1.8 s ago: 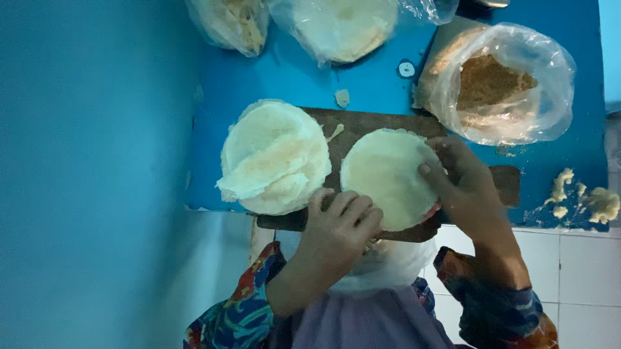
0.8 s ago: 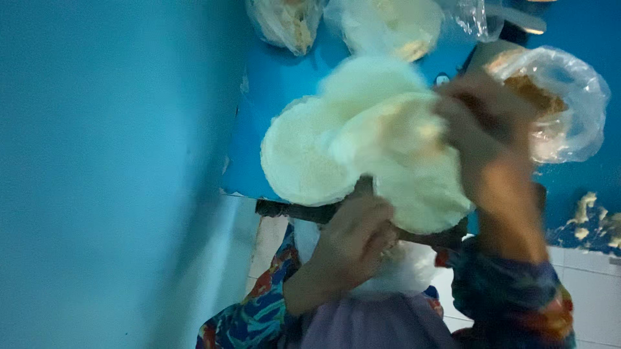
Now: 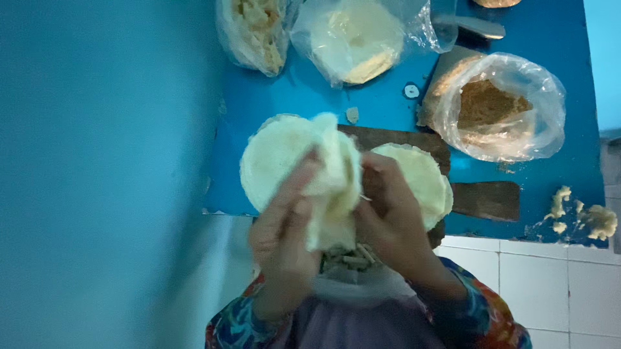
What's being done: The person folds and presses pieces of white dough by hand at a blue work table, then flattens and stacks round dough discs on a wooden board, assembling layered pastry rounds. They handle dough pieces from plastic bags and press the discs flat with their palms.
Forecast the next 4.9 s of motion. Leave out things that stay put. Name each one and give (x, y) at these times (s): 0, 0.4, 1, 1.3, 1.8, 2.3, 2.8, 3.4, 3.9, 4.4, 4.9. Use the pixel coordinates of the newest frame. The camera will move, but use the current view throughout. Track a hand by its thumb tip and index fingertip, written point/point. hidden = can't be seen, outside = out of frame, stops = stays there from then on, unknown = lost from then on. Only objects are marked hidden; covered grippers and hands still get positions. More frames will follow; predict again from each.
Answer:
thin round dough wrapper: (335, 184) (315, 181) (397, 178) (385, 188) (382, 199) (377, 195) (379, 198) (372, 199) (390, 213) (394, 213) (413, 203)
thin round dough wrapper: hidden (143, 146) (292, 148) stops
left hand: (301, 201)/(308, 166) (146, 181)/(116, 155) (398, 221)/(392, 197) (372, 198)/(382, 191) (378, 206)/(375, 186) (369, 204)/(367, 193) (364, 206)/(362, 199) (351, 199)/(356, 200) (364, 206)/(367, 202) (301, 203)/(328, 199) (360, 201)/(361, 193)
right hand: (349, 199)/(353, 162) (342, 183)/(328, 150) (413, 210)/(408, 169) (394, 214)/(401, 177) (394, 207)/(390, 186) (395, 204)/(393, 192) (395, 204)/(395, 195) (395, 207)/(393, 185) (408, 199)/(413, 187) (462, 184)/(462, 180) (464, 197)/(470, 190)

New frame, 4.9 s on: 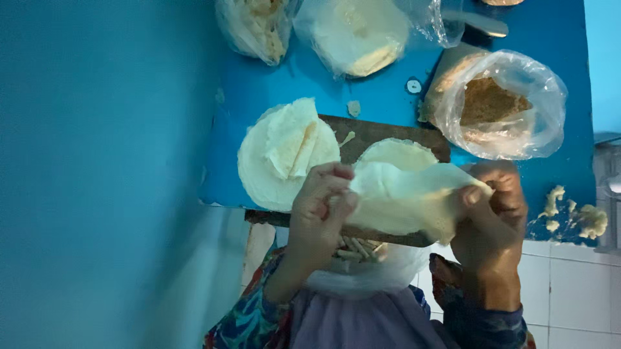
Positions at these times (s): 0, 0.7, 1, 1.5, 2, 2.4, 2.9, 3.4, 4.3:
thin round dough wrapper: (412, 199) (396, 206) (399, 208) (398, 209) (417, 213) (480, 204) (395, 187) (398, 188) (404, 154)
thin round dough wrapper: hidden hidden hidden hidden (367, 204) (261, 174) (322, 204) (339, 213) (422, 208)
left hand: (360, 196)/(360, 188) (394, 222)/(390, 206) (389, 228)/(388, 209) (384, 217)/(377, 207) (351, 199)/(352, 191) (258, 169)/(257, 160) (379, 237)/(377, 204) (385, 251)/(382, 229) (391, 170)/(387, 165)
right hand: (463, 194)/(469, 188) (407, 236)/(403, 192) (406, 228)/(412, 194) (411, 205)/(420, 196) (427, 204)/(430, 194) (498, 182)/(487, 165) (429, 178)/(424, 167) (434, 182)/(434, 162) (445, 177)/(441, 181)

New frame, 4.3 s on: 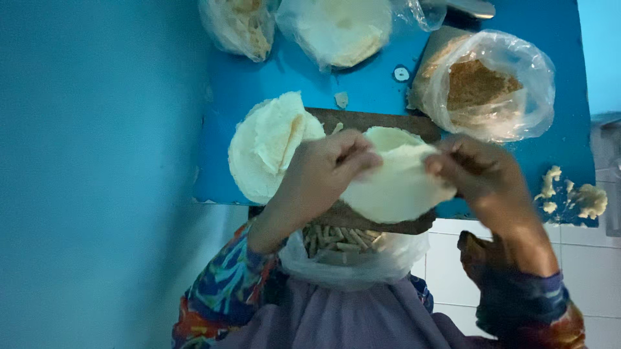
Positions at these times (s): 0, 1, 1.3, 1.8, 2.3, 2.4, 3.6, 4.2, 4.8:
thin round dough wrapper: (398, 184) (391, 173) (387, 145) stops
thin round dough wrapper: (279, 133) (279, 133) (281, 130) (368, 190) (390, 178) (392, 177) (389, 183) (387, 175) (392, 198)
left hand: (379, 155)/(376, 152) (373, 227)/(371, 214) (307, 165)/(301, 146) (368, 172)/(368, 157) (380, 180)/(369, 157) (385, 185)/(373, 165) (375, 186)/(366, 181) (375, 199)/(367, 178) (356, 186)/(363, 182)
right hand: (437, 161)/(433, 166) (418, 217)/(414, 210) (427, 217)/(423, 200) (383, 209)/(388, 173) (411, 191)/(408, 173) (411, 189)/(412, 170) (421, 188)/(409, 183) (417, 191)/(427, 180) (408, 185)/(412, 169)

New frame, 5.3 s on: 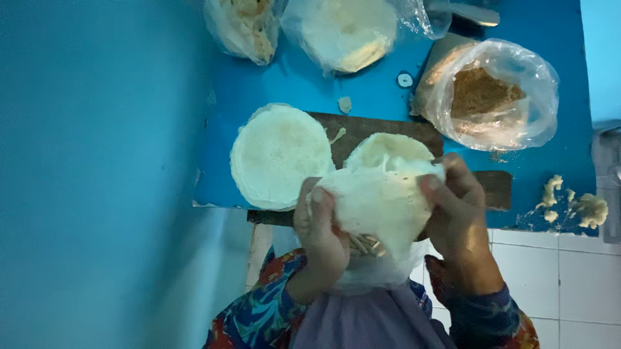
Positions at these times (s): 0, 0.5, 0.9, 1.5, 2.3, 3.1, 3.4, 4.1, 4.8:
thin round dough wrapper: (380, 204) (389, 199) (389, 206) (393, 199) (443, 196) (393, 184) (391, 183) stops
thin round dough wrapper: hidden hidden hidden (349, 196) (258, 160) (300, 165) (303, 166) (296, 166) hidden
left hand: (325, 192)/(339, 185) (369, 194)/(375, 187) (379, 210)/(378, 194) (372, 193)/(372, 184) (262, 149)/(255, 138) (315, 162)/(308, 147) (317, 164)/(311, 148) (319, 164)/(311, 149) (362, 218)/(365, 190)
right hand: (421, 184)/(427, 173) (412, 205)/(411, 181) (399, 204)/(408, 188) (425, 182)/(424, 180) (459, 171)/(451, 147) (425, 185)/(437, 158) (425, 167)/(432, 140) (386, 147)/(388, 139) (406, 170)/(400, 161)

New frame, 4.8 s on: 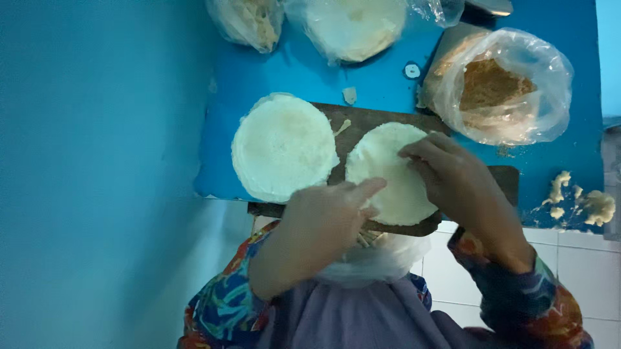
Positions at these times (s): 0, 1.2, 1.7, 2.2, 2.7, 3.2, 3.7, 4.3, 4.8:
thin round dough wrapper: (392, 174) (401, 215) hidden hidden hidden hidden hidden hidden hidden
thin round dough wrapper: hidden (408, 158) (401, 176) (398, 170) stops
thin round dough wrapper: (283, 146) (283, 146) (283, 146) (283, 146) (287, 146) (266, 151) (276, 133) (337, 87) (308, 126)
left hand: (366, 212)/(369, 183) (367, 193)/(386, 179) (363, 224)/(374, 206) (284, 137)/(259, 113) (252, 133)/(244, 122) (284, 177)/(277, 175) (286, 156)/(267, 125) (306, 171)/(274, 135) (282, 173)/(292, 158)
right hand: (411, 164)/(405, 154) (445, 190)/(442, 182) (429, 219)/(422, 208) (425, 207)/(422, 192) (306, 199)/(290, 183) (307, 151)/(311, 141) (307, 132)/(310, 125) (376, 80)/(367, 80) (340, 175)/(336, 142)

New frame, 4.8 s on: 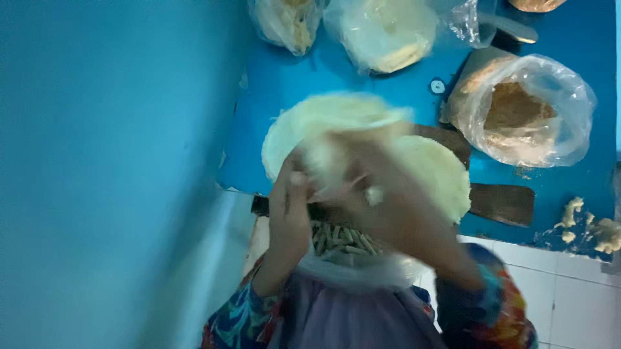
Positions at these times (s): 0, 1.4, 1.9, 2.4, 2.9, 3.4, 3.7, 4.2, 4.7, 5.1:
thin round dough wrapper: (344, 131) (330, 153) (335, 161) (427, 148) (441, 166) (395, 192) (392, 193) (391, 191) (408, 228) (402, 203)
thin round dough wrapper: hidden hidden (305, 154) (318, 147) (308, 151) stops
left hand: (303, 175)/(312, 163) (317, 184)/(296, 163) (314, 177)/(305, 158) (272, 147)/(272, 138) (364, 172)/(383, 158) (388, 194)/(394, 172) (373, 192)/(375, 181) (384, 207)/(384, 203) (387, 228)/(386, 208) (401, 228)/(397, 203)
right hand: (361, 183)/(360, 150) (371, 168)/(371, 164) (354, 170)/(350, 156) (482, 140)/(477, 128) (445, 209)/(448, 186) (407, 214)/(412, 193) (404, 212)/(402, 197) (402, 226)/(413, 186) (417, 218)/(416, 174) (421, 218)/(431, 193)

